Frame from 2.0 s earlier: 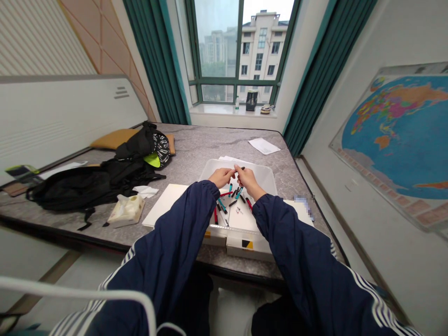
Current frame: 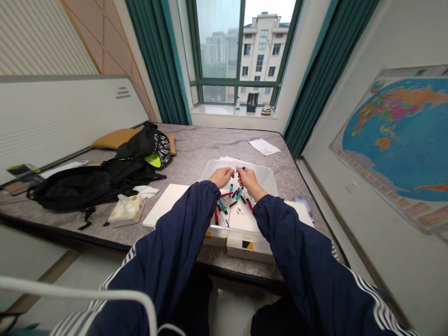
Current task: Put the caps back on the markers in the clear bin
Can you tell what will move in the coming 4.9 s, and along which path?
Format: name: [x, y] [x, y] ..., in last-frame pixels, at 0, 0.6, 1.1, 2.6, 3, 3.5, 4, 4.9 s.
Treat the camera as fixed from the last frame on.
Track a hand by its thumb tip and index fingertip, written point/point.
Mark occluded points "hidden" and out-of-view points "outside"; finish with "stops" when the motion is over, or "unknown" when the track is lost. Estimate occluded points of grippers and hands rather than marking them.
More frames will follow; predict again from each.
clear pen with black cap: [239, 170] [237, 170] [235, 169] [237, 170] [237, 170] [237, 169] [240, 168] [250, 166]
right hand: [236, 167]/[238, 173] [235, 169]/[235, 173] [237, 169]/[235, 170] [236, 167]/[237, 169] [238, 171]/[239, 166] [237, 170]/[238, 167] [238, 167]/[240, 166] [248, 166]/[250, 163]

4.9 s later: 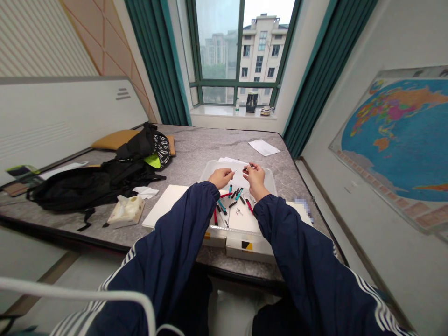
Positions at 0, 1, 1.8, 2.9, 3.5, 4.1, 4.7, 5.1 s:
clear pen with black cap: [249, 167] [244, 171] [247, 171] [229, 178] [225, 177] [235, 173] [235, 168] [232, 167]
left hand: [234, 173]/[232, 180] [232, 169]/[231, 176] [226, 168]/[228, 172] [230, 166]/[227, 163] [227, 162]/[225, 164] [235, 179]/[236, 180] [230, 163]/[227, 175] [225, 160]/[225, 173]
right hand: [248, 166]/[249, 163] [240, 170]/[241, 169] [249, 165]/[246, 168] [230, 178]/[230, 179] [225, 177]/[226, 180] [238, 163]/[239, 171] [243, 162]/[242, 166] [236, 165]/[237, 172]

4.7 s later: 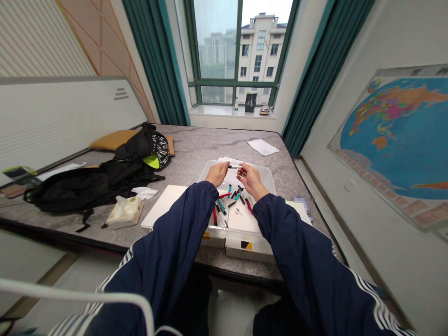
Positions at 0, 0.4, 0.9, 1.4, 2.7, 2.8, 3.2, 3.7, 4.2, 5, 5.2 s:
clear pen with black cap: [234, 167] [231, 167] [231, 168] [231, 168] [231, 167] [231, 167] [238, 172] [231, 166] [230, 176] [257, 191] [257, 191]
left hand: [229, 162]/[226, 175] [224, 160]/[224, 172] [224, 160]/[223, 173] [225, 161]/[223, 174] [222, 158]/[222, 169] [223, 159]/[223, 168] [225, 164]/[225, 166] [226, 166]/[226, 167] [226, 170]/[228, 169] stops
right hand: [242, 162]/[241, 165] [235, 164]/[236, 171] [233, 164]/[236, 173] [231, 168]/[235, 170] [234, 170]/[236, 168] [234, 170]/[236, 169] [238, 165]/[241, 168] [232, 171]/[238, 170] [229, 184]/[232, 178] [223, 224]/[220, 220] [224, 224]/[221, 218]

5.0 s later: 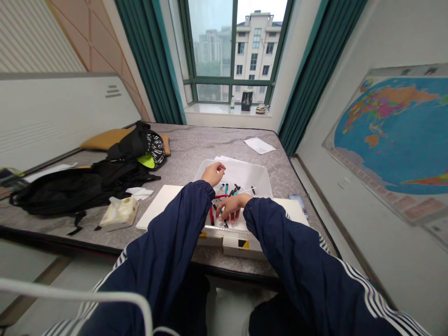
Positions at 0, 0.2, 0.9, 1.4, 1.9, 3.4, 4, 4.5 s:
teal marker: [219, 208] [220, 208] [221, 192] [224, 183] [231, 218] stops
red marker: [221, 196] [221, 196] [220, 197] [225, 191] [224, 211] [217, 194] stops
left hand: [222, 171]/[225, 170] [222, 172]/[225, 171] [222, 169]/[223, 170] [223, 169]/[223, 173] [222, 167]/[223, 172] [229, 172]/[225, 179] [214, 158]/[217, 159] [214, 155]/[214, 158]
right hand: [219, 224]/[216, 219] [220, 223]/[217, 217] [220, 200]/[215, 186] [221, 186]/[220, 181] [216, 215]/[216, 214] [219, 188]/[220, 188] stops

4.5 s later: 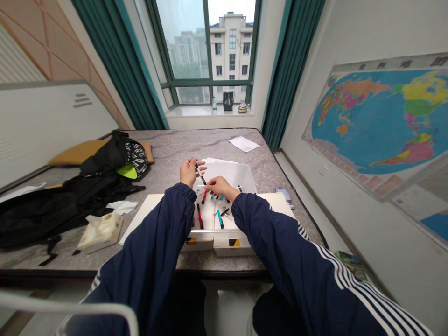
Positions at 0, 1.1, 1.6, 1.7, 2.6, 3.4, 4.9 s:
clear pen with black grip: [202, 177] [206, 178] [204, 178] [204, 178] [214, 178] [215, 180] [217, 208]
left hand: [196, 158]/[197, 161] [202, 160]/[198, 163] [201, 160]/[197, 163] [200, 159]/[197, 162] [214, 177]/[214, 181] [214, 175]/[214, 183] [210, 211]/[207, 214]
right hand: [203, 188]/[207, 190] [204, 194]/[210, 193] [203, 194]/[208, 192] [205, 192]/[209, 191] [216, 173]/[215, 180] [217, 175]/[216, 185] [225, 206]/[225, 210]

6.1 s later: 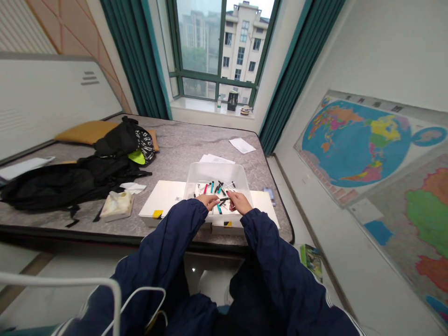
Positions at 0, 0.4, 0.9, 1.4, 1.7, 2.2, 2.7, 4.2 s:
right hand: [228, 191]/[230, 201] [229, 191]/[230, 197] [221, 192]/[226, 202] [222, 192]/[223, 199] [222, 197]/[224, 196] [222, 196]/[224, 193] [226, 195]/[225, 193] [230, 191]/[231, 189]

